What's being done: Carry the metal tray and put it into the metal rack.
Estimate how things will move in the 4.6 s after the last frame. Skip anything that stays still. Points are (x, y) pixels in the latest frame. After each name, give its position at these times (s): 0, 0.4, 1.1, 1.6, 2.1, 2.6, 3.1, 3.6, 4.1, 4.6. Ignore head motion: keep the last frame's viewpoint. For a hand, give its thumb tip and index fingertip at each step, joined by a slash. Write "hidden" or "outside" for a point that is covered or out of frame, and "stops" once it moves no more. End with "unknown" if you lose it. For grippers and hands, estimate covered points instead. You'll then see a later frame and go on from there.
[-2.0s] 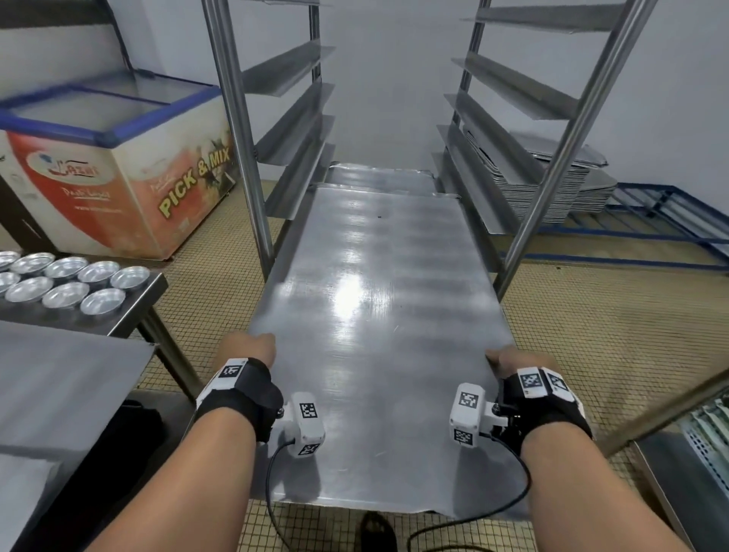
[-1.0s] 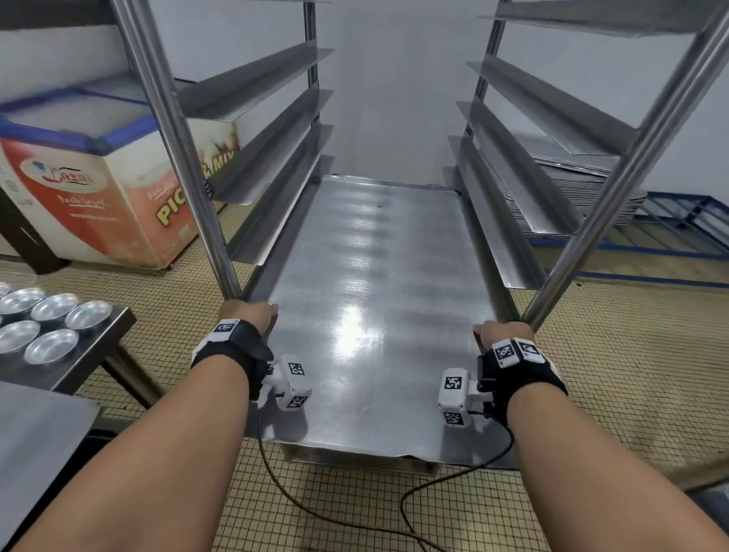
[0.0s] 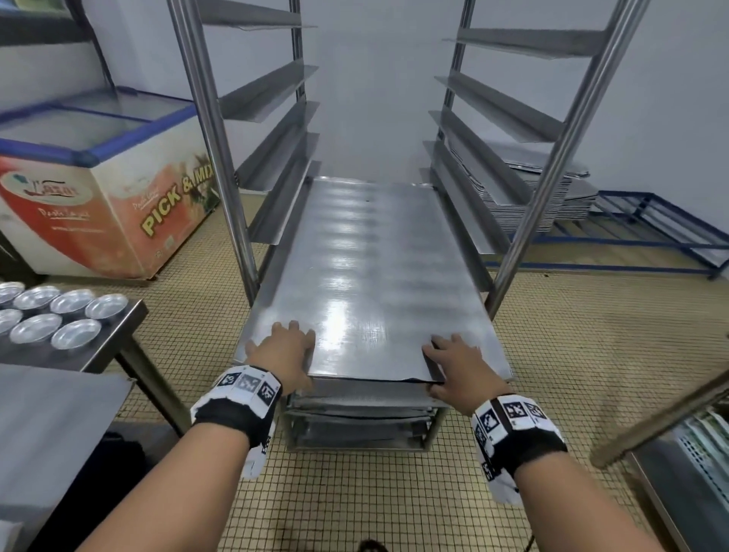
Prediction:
flat metal baking tray: (372, 267) (374, 244) (380, 214) (375, 215) (368, 225) stops
left hand: (311, 388)/(311, 336) (319, 345)/(319, 299) (331, 294)/(331, 260) (325, 296)/(321, 262) (199, 402)/(191, 375) outside outside unknown
right hand: (430, 386)/(425, 350) (426, 346)/(420, 312) (422, 293)/(418, 264) (429, 290)/(420, 265) (337, 344)/(329, 339) outside outside outside outside outside

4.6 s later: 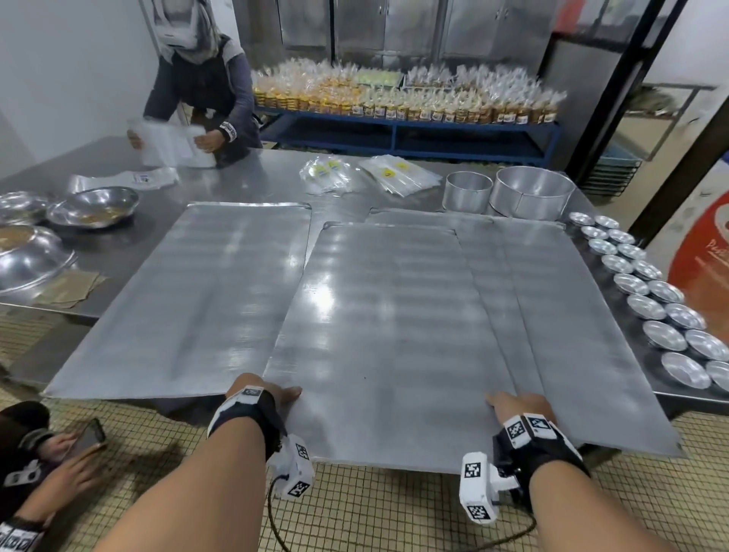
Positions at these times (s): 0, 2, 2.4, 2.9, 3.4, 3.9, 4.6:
flat metal baking tray: (390, 330) (426, 297) (407, 294) (409, 330) (402, 392) outside hidden
left hand: (304, 396)/(267, 404) (353, 341)/(331, 330) (333, 315)/(316, 324) (325, 333)/(303, 340) (333, 353)/(312, 351) (347, 403)/(333, 397) outside
right hand: (493, 405)/(505, 416) (503, 362)/(524, 378) (486, 374)/(497, 388) (495, 445)/(520, 472) outside outside unknown

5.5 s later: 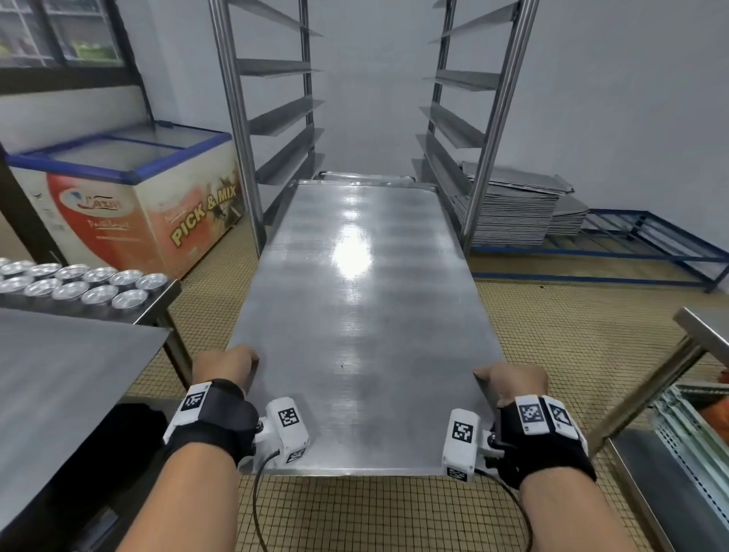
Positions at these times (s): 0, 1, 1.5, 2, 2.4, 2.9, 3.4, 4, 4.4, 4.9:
flat metal baking tray: (364, 302) (360, 229) (360, 220) (360, 211) (357, 205) (362, 199) (364, 187) (363, 183) (346, 187) (346, 187)
left hand: (254, 357)/(239, 367) (286, 249)/(271, 247) unknown
right hand: (473, 378)/(490, 383) (451, 241)/(454, 253) unknown

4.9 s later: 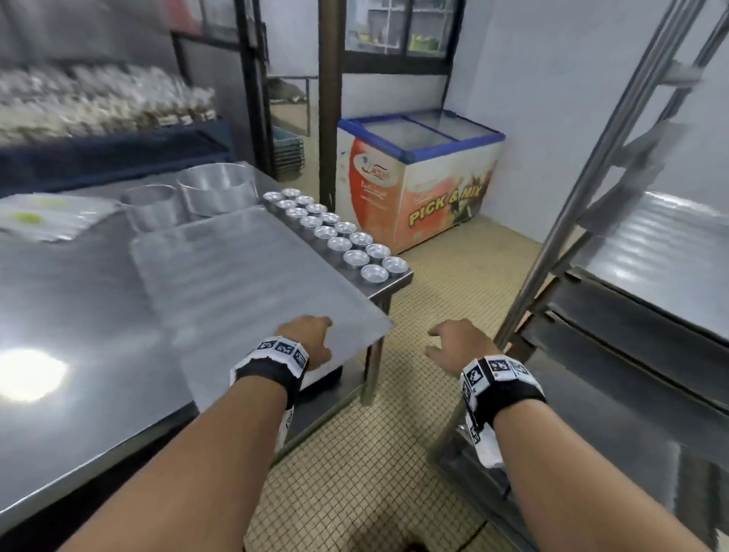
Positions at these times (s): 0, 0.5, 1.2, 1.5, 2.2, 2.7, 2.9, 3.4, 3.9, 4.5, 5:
flat metal baking tray: (245, 290) (260, 293) (281, 298) (283, 305) (240, 336) (102, 459) (26, 524) outside outside outside outside
left hand: (332, 348)/(333, 316) (267, 401)/(247, 372) (283, 426)/(245, 395) (284, 421)/(190, 430) (227, 470)/(158, 513) outside outside outside outside outside outside
right hand: (430, 346)/(434, 333) (339, 351)/(341, 339) (352, 372)/(354, 325) (360, 344)/(378, 311) (332, 378)/(348, 358) (252, 471)/(283, 420) (212, 515)/(250, 450) unknown

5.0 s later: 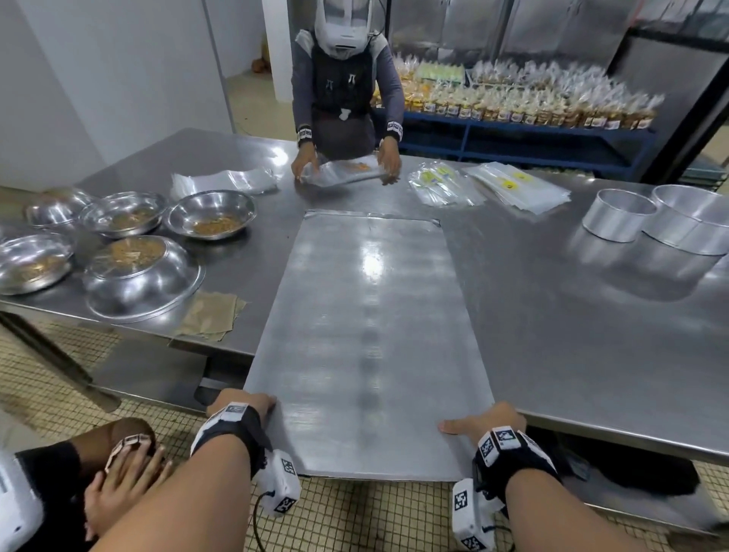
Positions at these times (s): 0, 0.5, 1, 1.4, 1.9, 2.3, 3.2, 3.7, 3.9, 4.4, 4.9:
flat metal baking tray: (371, 332) (373, 334) (375, 356) (377, 361) (375, 375) (376, 382) (554, 527) outside outside hidden hidden
left hand: (278, 400)/(257, 413) (280, 399)/(257, 406) (269, 428)/(250, 426) (296, 409)/(265, 416) (290, 413)/(262, 424) (295, 403)/(263, 417) (434, 488)/(404, 471) (570, 474)/(542, 449) (653, 502)/(629, 470) outside outside

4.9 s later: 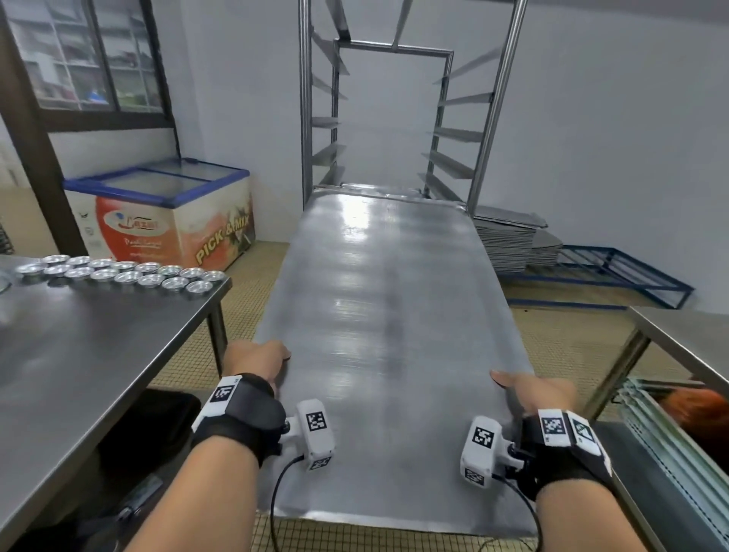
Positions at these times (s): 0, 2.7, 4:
flat metal baking tray: (393, 336) (392, 196) (393, 181)
left hand: (286, 352)/(271, 351) (356, 180)/(327, 179) (358, 216)/(365, 207)
right hand: (484, 377)/(511, 391) (444, 200)/(453, 203) (432, 225)/(428, 216)

